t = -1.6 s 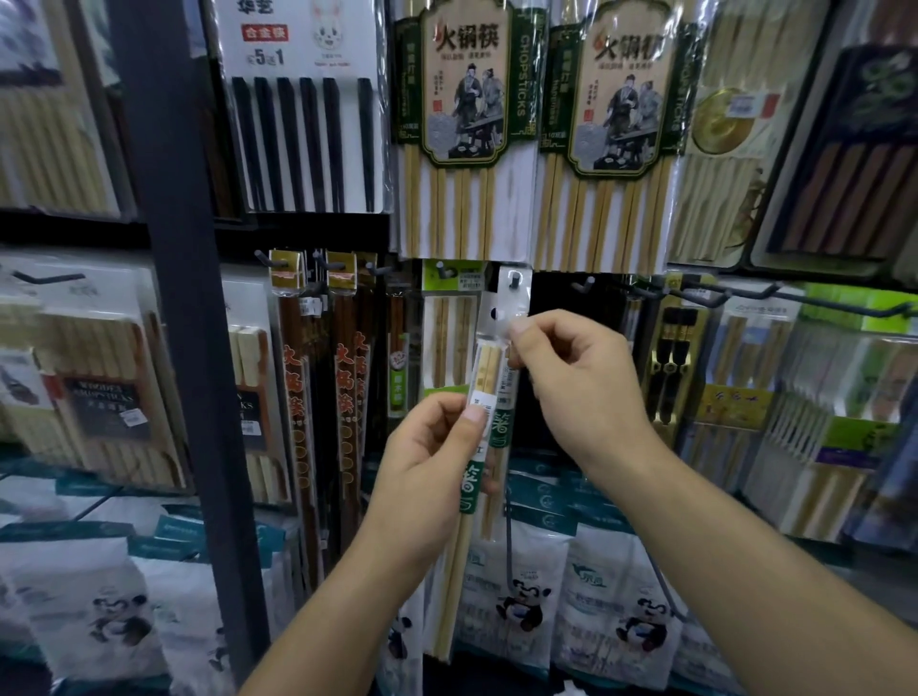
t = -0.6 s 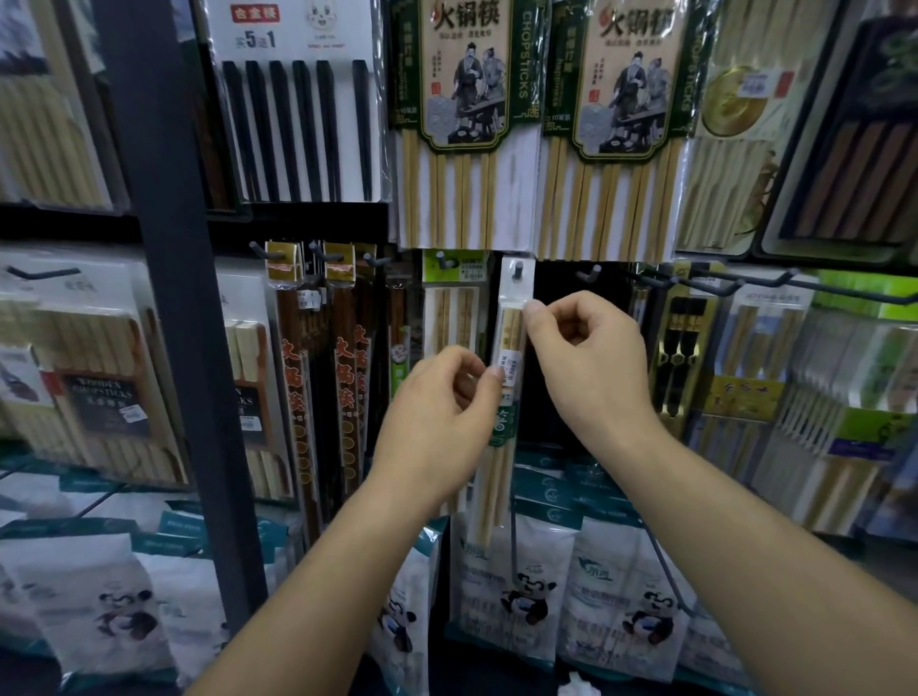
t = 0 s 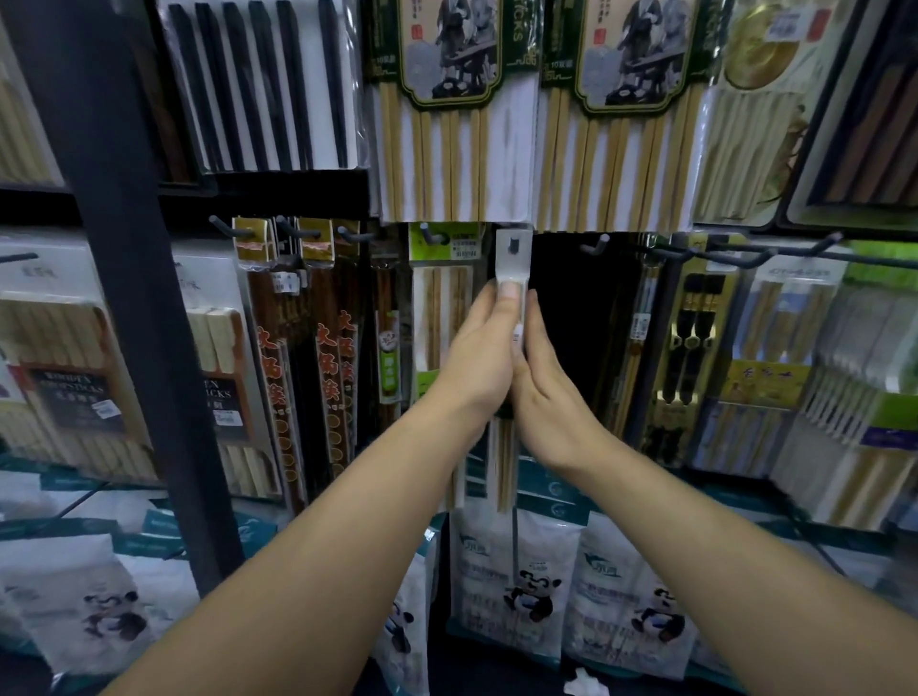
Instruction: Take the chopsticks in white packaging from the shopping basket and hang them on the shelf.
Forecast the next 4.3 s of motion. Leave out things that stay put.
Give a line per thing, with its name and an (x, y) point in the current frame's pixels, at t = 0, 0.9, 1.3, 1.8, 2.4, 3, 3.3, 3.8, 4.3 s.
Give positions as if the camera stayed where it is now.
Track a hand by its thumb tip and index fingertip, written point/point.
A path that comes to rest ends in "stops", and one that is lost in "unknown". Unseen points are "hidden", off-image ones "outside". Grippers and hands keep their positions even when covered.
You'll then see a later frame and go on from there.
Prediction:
left hand: (510, 289)/(511, 274) (529, 437)/(493, 384) outside outside outside outside outside outside outside
right hand: (508, 338)/(529, 288) (545, 458)/(541, 419) outside outside outside outside outside outside outside

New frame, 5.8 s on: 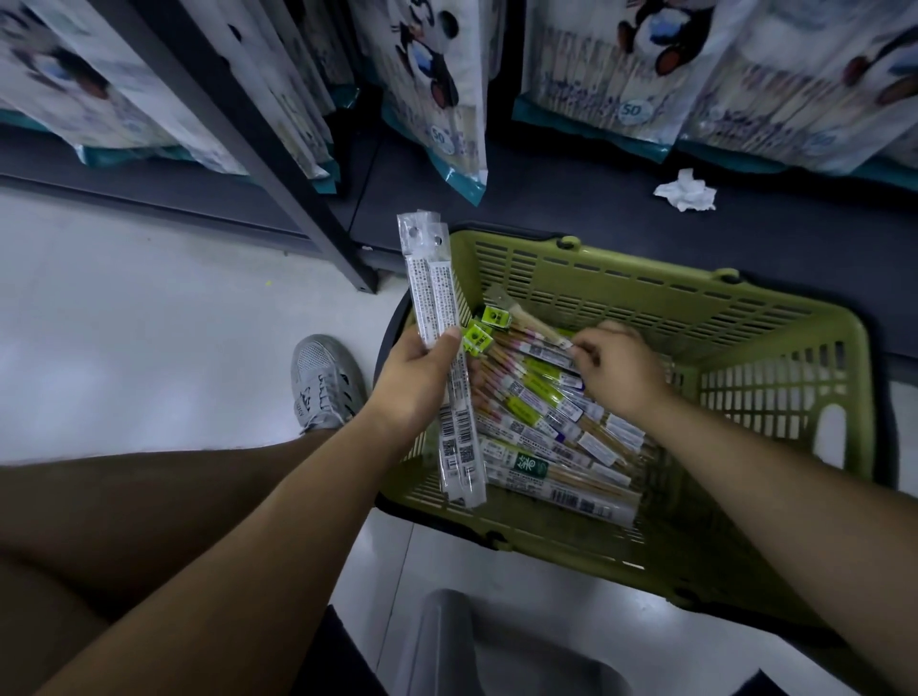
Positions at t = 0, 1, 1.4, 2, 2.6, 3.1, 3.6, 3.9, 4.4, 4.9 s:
bunch of white chopstick packs: (445, 359) (378, 365) (389, 366) (390, 367) (440, 369) (388, 366) stops
left hand: (456, 326)/(454, 323) (387, 325)/(388, 337) (400, 329)/(400, 341) (402, 329)/(401, 341) (430, 327)/(436, 329) (412, 336)/(404, 332) (424, 352)/(411, 340) stops
right hand: (575, 347)/(571, 349) (526, 484)/(532, 455) (523, 483)/(535, 460) (530, 464)/(541, 449) (446, 369)/(464, 349) (493, 378)/(491, 387) (523, 457)/(529, 449) (539, 442)/(536, 450) (527, 445)/(536, 448) (535, 426)/(538, 434)

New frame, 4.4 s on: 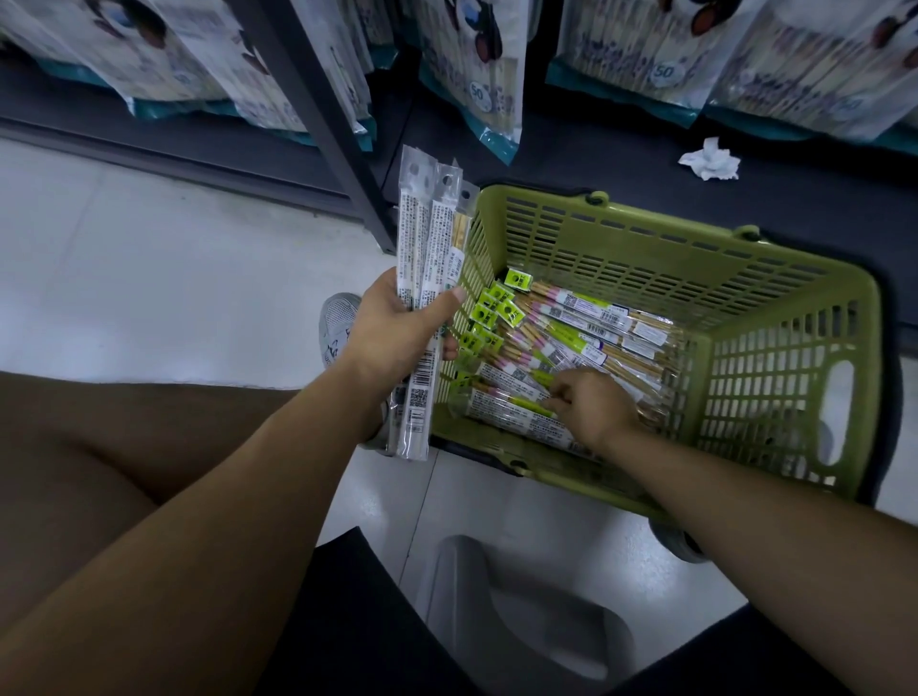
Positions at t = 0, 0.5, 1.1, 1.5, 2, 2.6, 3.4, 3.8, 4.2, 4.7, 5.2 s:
bunch of white chopstick packs: (426, 304) (427, 306) (426, 304) (428, 304) (439, 298) (471, 310) (426, 295) (439, 288) (490, 253) outside hidden
chopstick pack with green label: hidden hidden hidden hidden (561, 446) (561, 446) (526, 427) (565, 337) (549, 274) outside hidden
white chopstick pack: hidden hidden hidden hidden (572, 317) (505, 314) (456, 310) (466, 308) (512, 289) (551, 58) hidden
left hand: (460, 292)/(446, 284) (461, 293)/(448, 285) (462, 292)/(448, 287) (462, 293)/(448, 286) (473, 283)/(460, 270) (506, 300)/(511, 289) (463, 307)/(454, 281) (472, 308)/(465, 278) (540, 284)/(531, 229) (616, 26)/outside unknown
right hand: (544, 398)/(553, 402) (554, 379)/(557, 386) (538, 434)/(550, 418) (541, 434)/(557, 431) (547, 336)/(548, 330) (489, 320)/(496, 322) (544, 433)/(543, 434) (565, 344)/(559, 332) (543, 247)/(550, 256) outside unknown

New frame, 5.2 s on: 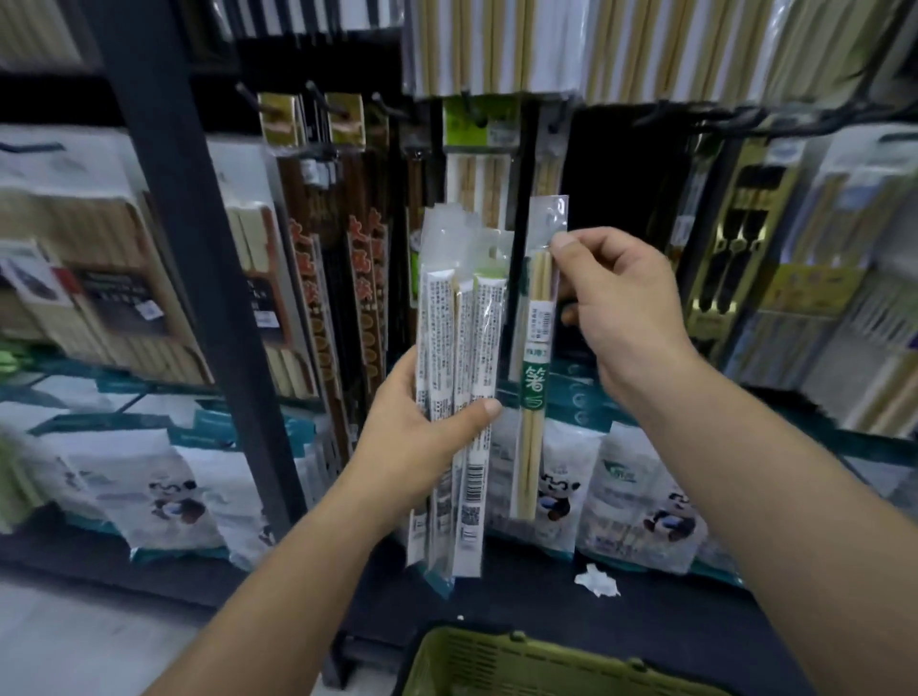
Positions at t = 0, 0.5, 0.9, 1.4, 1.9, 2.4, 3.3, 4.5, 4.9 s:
bunch of white chopstick packs: (455, 395) (472, 393) (465, 389) (458, 385) (459, 377) (449, 369) (447, 375) stops
chopstick pack with green label: (536, 359) (540, 278) (547, 284) (547, 288) (538, 268) hidden hidden hidden hidden
white chopstick pack: (480, 409) (496, 404) (489, 401) (483, 396) (489, 385) (532, 287) (537, 279) hidden hidden
left hand: (498, 405)/(459, 342) (510, 397)/(483, 344) (500, 393)/(475, 340) (497, 390)/(471, 335) (505, 384)/(483, 331) (503, 360)/(479, 320) (495, 366)/(480, 336) (492, 367)/(482, 347) (488, 366)/(483, 346)
right hand: (557, 235)/(547, 251) (562, 154)/(550, 177) (579, 114)/(563, 137) (570, 133)/(555, 162) (546, 198)/(533, 219) (570, 133)/(553, 163) (575, 133)/(560, 172) (584, 113)/(566, 157) (577, 130)/(556, 168)

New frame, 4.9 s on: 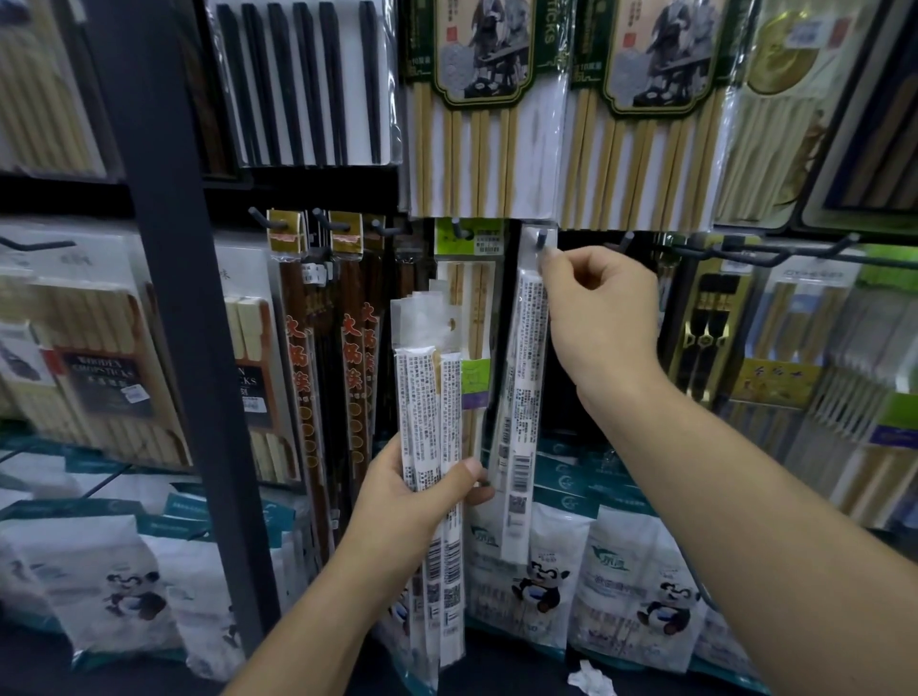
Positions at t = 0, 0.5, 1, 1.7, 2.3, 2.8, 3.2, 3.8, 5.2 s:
white chopstick pack: (525, 395) (514, 357) (523, 363) (523, 363) hidden hidden hidden hidden hidden
white chopstick pack: hidden (461, 486) (463, 486) (509, 447) (529, 389) (515, 349) (524, 375) (524, 375) hidden
white chopstick pack: hidden hidden hidden hidden (452, 481) (452, 491) (462, 487) (518, 369) (522, 349)
chopstick pack with green label: hidden hidden hidden hidden hidden (446, 400) (450, 396) (448, 449) (477, 486)
left hand: (475, 463)/(469, 444) (485, 467)/(479, 439) (493, 478)/(483, 447) (480, 465)/(469, 440) (478, 470)/(464, 456) (477, 456)/(468, 444) (490, 462)/(475, 441) (466, 448)/(467, 442) (467, 438)/(483, 436)
right hand: (554, 250)/(536, 281) (525, 292)/(524, 317) (484, 337)/(479, 330) (524, 302)/(521, 310) (555, 235)/(534, 262) (554, 265)/(553, 281) (496, 327)/(492, 341) (559, 234)/(544, 268) (487, 326)/(483, 344)

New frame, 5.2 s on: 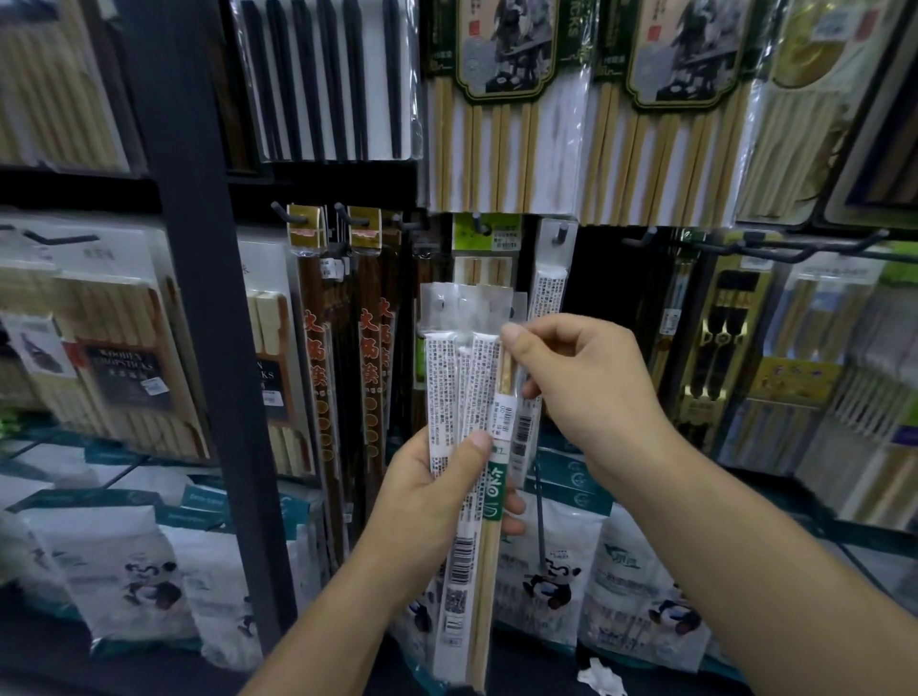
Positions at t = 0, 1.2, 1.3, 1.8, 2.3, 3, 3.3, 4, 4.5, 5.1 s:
bunch of white chopstick packs: (459, 481) (458, 470) (458, 470) (450, 461) (456, 466) (454, 461) (441, 472) (448, 468) (452, 463) (452, 471)
chopstick pack with green label: (496, 481) (542, 369) (538, 370) hidden hidden hidden hidden hidden hidden hidden
white chopstick pack: (472, 481) (482, 474) (487, 475) (549, 393) (537, 375) (538, 373) hidden hidden hidden hidden
white chopstick pack: hidden hidden hidden (465, 469) (469, 476) (474, 485) (540, 402) (542, 390) (538, 371) hidden
white chopstick pack: hidden hidden hidden hidden hidden hidden hidden (451, 471) (465, 463) (525, 405)
left hand: (486, 432)/(502, 431) (490, 433)/(492, 410) (495, 436)/(499, 413) (476, 414)/(490, 436) (498, 433)/(501, 443) (476, 408)/(506, 451) (430, 402)/(476, 449) (458, 401)/(481, 449) (478, 418)/(491, 445) (465, 409)/(484, 458)
right hand: (507, 321)/(503, 339) (564, 294)/(554, 325) (543, 308)/(529, 338) (575, 244)/(564, 277) (576, 265)/(563, 299) (517, 323)/(509, 347) (571, 235)/(557, 271) (575, 238)/(562, 275) (507, 303)/(502, 342) (576, 235)/(558, 281)

